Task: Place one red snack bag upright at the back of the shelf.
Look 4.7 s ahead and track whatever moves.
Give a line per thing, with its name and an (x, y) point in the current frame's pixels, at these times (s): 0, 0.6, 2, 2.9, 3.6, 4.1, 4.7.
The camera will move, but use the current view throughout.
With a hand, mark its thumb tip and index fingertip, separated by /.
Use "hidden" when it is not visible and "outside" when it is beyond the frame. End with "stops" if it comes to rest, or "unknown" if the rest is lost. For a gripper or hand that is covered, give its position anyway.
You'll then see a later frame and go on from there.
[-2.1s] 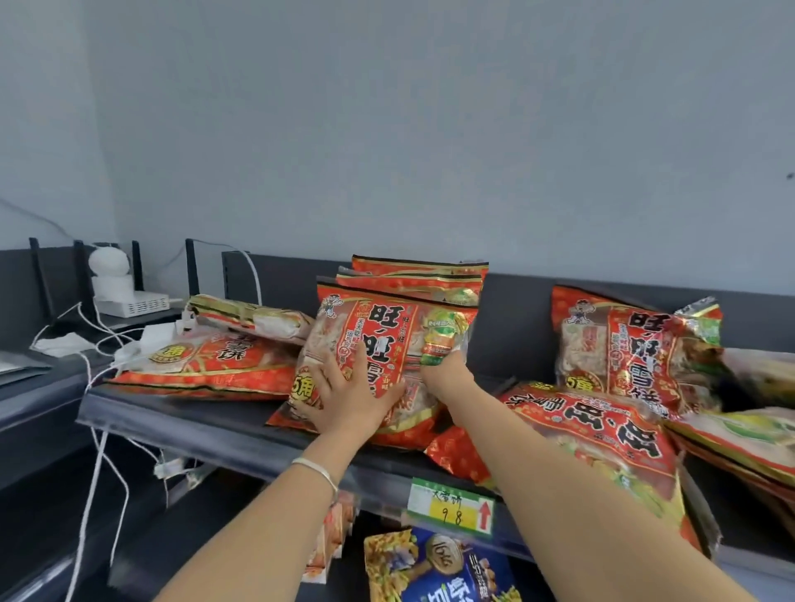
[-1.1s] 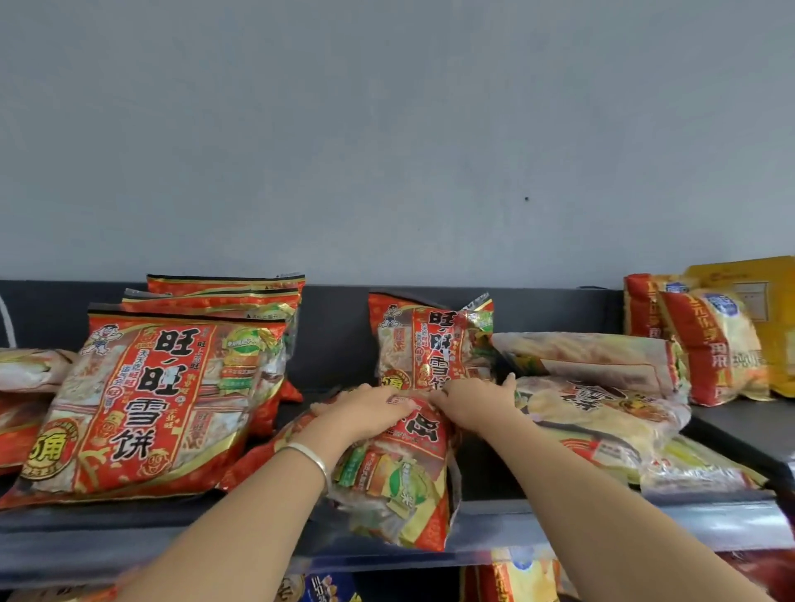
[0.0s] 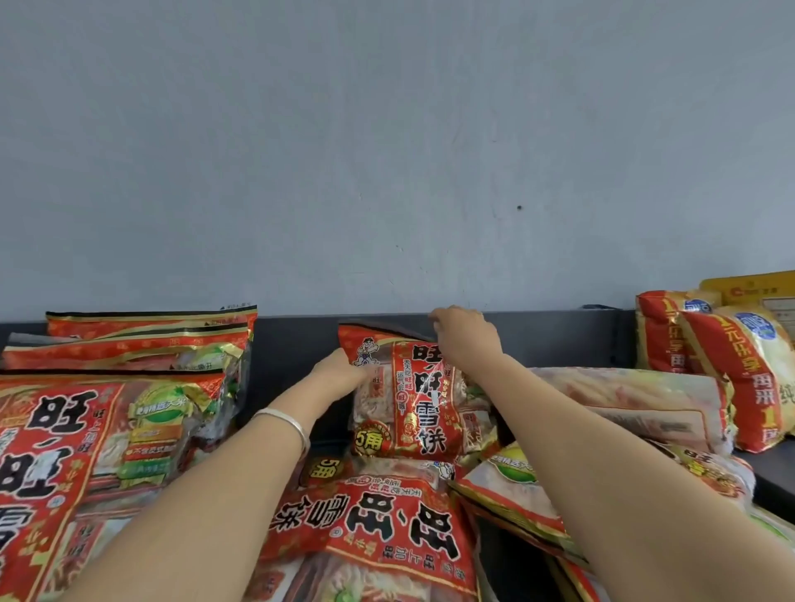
red rice cracker bag: (419, 395) (418, 382) (409, 330) stops
red rice cracker bag: (373, 534) (373, 534) (350, 561) (355, 415) (386, 405) (360, 368) (344, 433)
left hand: (382, 362)/(376, 363) (384, 348)/(349, 340) (302, 464)/(266, 452) (340, 389)/(331, 338) (336, 323)/(332, 331) (261, 373)/(254, 374) (331, 457)/(298, 439)
right hand: (444, 326)/(433, 322) (430, 295)/(419, 302) (338, 445)/(359, 457) (425, 352)/(416, 354) (358, 283)/(355, 282) (430, 306)/(418, 328) (353, 336)/(339, 332)

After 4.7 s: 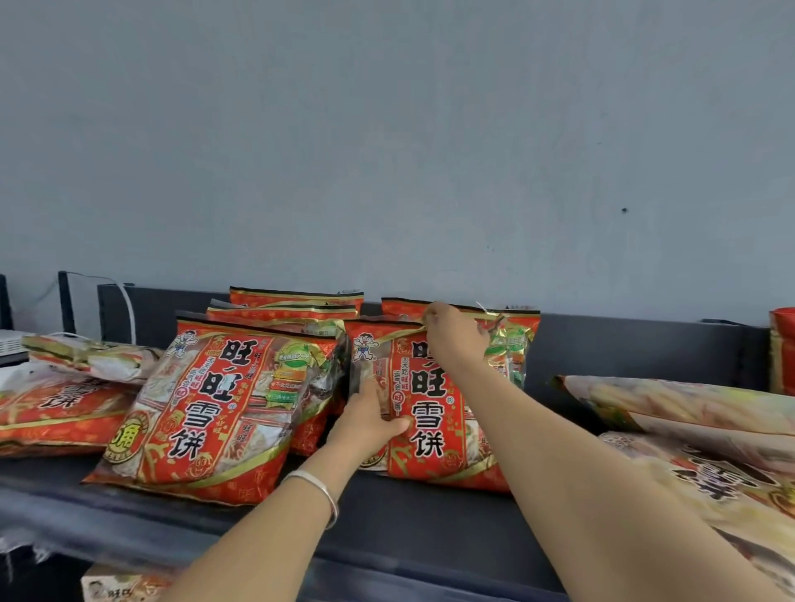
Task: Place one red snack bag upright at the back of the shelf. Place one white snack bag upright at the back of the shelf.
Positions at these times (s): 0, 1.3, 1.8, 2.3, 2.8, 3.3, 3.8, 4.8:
white rice cracker bag: (689, 416) (700, 383) (686, 344) outside outside (783, 314) outside outside
left hand: (409, 420)/(385, 401) (632, 374)/(622, 337) (635, 360)/(609, 345) (680, 313)/(656, 301) (676, 316)/(601, 310) (621, 301)/(592, 291) (630, 285)/(557, 290) (644, 310)/(601, 246)
right hand: (436, 322)/(425, 319) (673, 350)/(661, 338) (633, 315)/(649, 346) (744, 315)/(743, 318) outside/(787, 290) (706, 334)/(717, 324) (709, 289)/(705, 294) (721, 338)/(730, 325)

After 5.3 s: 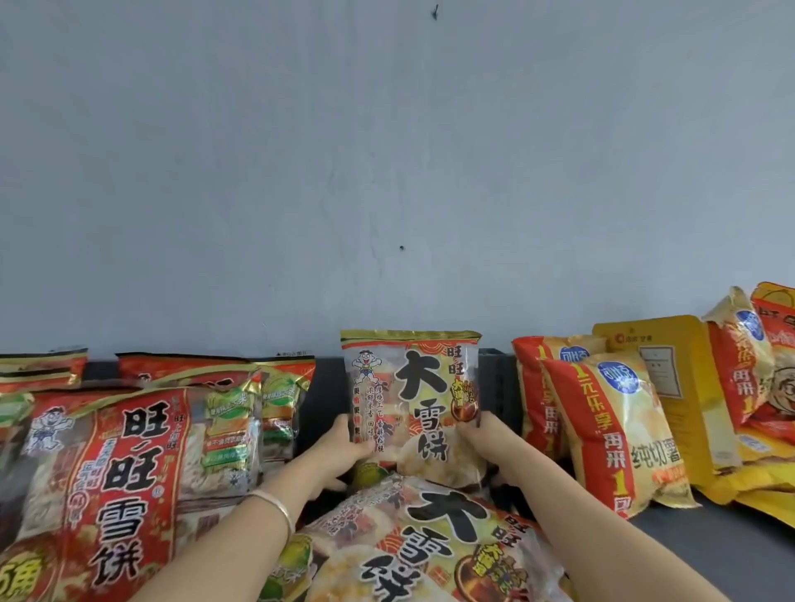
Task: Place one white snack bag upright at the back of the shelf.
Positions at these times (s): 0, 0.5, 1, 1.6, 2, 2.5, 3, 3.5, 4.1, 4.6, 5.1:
white rice cracker bag: (414, 407) (408, 339) stops
white rice cracker bag: (416, 546) (416, 546) (409, 571) (435, 405) (427, 428) (432, 450) (462, 491) stops
white rice cracker bag: outside outside outside outside outside outside outside outside outside (454, 511) (448, 496)
left hand: (376, 440)/(360, 419) (385, 461)/(366, 444) (415, 458)/(388, 457) (372, 338)/(344, 337) (386, 439)/(360, 427) (379, 469)/(351, 475) (365, 523)/(337, 518) outside/(303, 538) (351, 544)/(338, 406) (433, 596)/(382, 478) (412, 579)/(358, 490)
right hand: (458, 419)/(465, 425) (420, 460)/(440, 442) (442, 406)/(434, 391) (452, 403)/(469, 392) (449, 436)/(481, 428) (455, 452)/(482, 451) (425, 513)/(428, 508) (390, 563)/(412, 545) (369, 581)/(413, 504) (474, 451)/(530, 420) (477, 519)/(494, 441)

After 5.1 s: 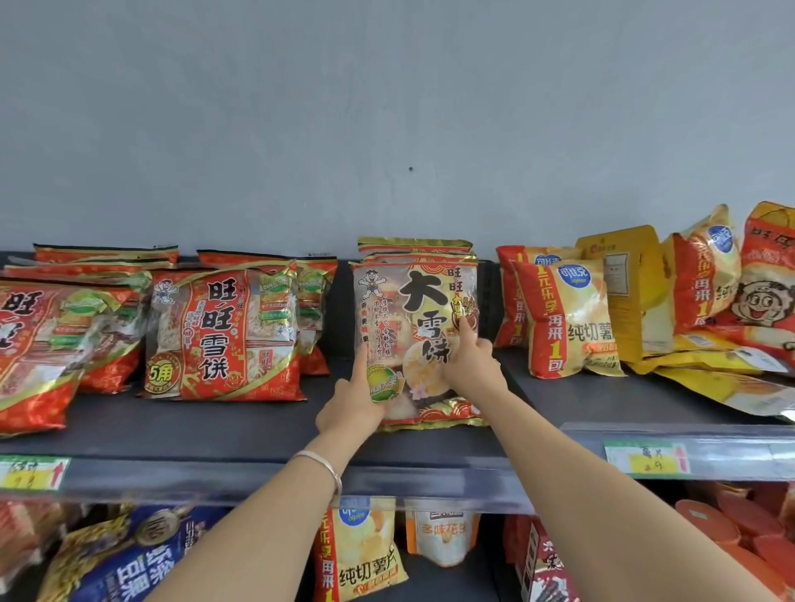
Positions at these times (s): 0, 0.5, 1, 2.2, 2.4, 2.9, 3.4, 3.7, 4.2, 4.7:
white rice cracker bag: hidden outside outside outside outside outside outside outside outside (237, 303)
left hand: (394, 393)/(361, 340) (281, 366)/(283, 355) outside outside outside outside outside outside outside (168, 249)/(192, 268)
right hand: (443, 364)/(464, 317) (298, 357)/(295, 340) outside outside outside outside outside outside (30, 225)/(122, 235) (254, 269)/(270, 290)

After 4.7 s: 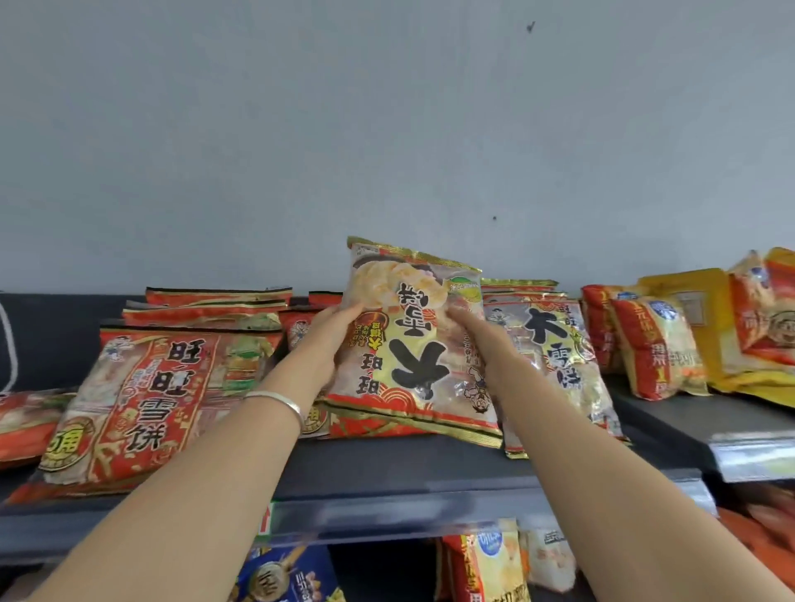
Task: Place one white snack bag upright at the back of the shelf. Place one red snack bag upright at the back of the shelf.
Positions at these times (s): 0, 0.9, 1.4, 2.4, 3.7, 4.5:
white rice cracker bag: (410, 341) (509, 304) (558, 361) (569, 385) hidden hidden
red rice cracker bag: (27, 425) hidden hidden hidden (20, 431) (4, 444)
left hand: (367, 294)/(371, 310) (500, 314)/(501, 324) (544, 311)/(516, 303) (503, 385)/(478, 355) outside outside
right hand: (441, 310)/(440, 329) (539, 327)/(529, 345) (598, 352)/(648, 355) (530, 366)/(534, 337) outside outside

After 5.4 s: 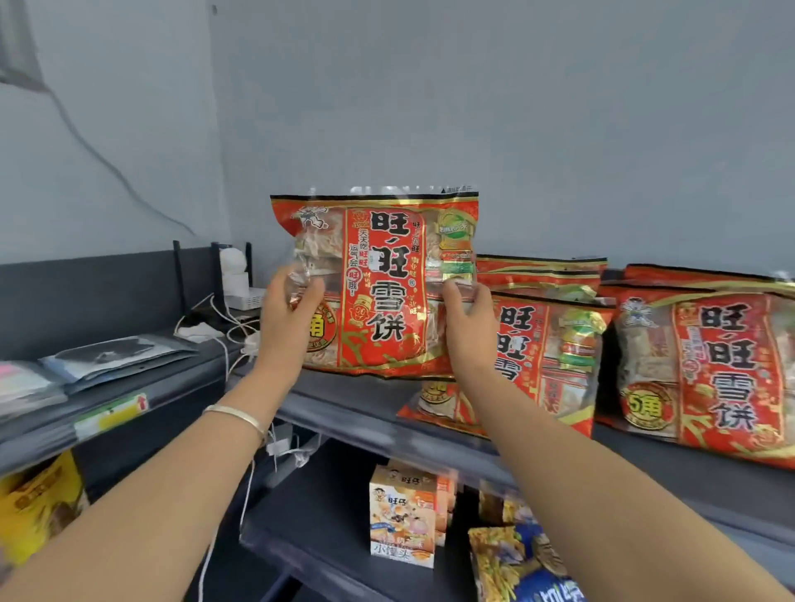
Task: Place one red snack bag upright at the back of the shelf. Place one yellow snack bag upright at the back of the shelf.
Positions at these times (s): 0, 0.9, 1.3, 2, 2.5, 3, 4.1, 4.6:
red rice cracker bag: (379, 283) (632, 380) (603, 376) (569, 373) (569, 373) hidden hidden hidden
left hand: (325, 273)/(312, 262) (724, 430)/(699, 355) (730, 430)/(696, 376) outside outside outside outside unknown
right hand: (449, 278)/(465, 281) outside outside outside outside outside outside unknown

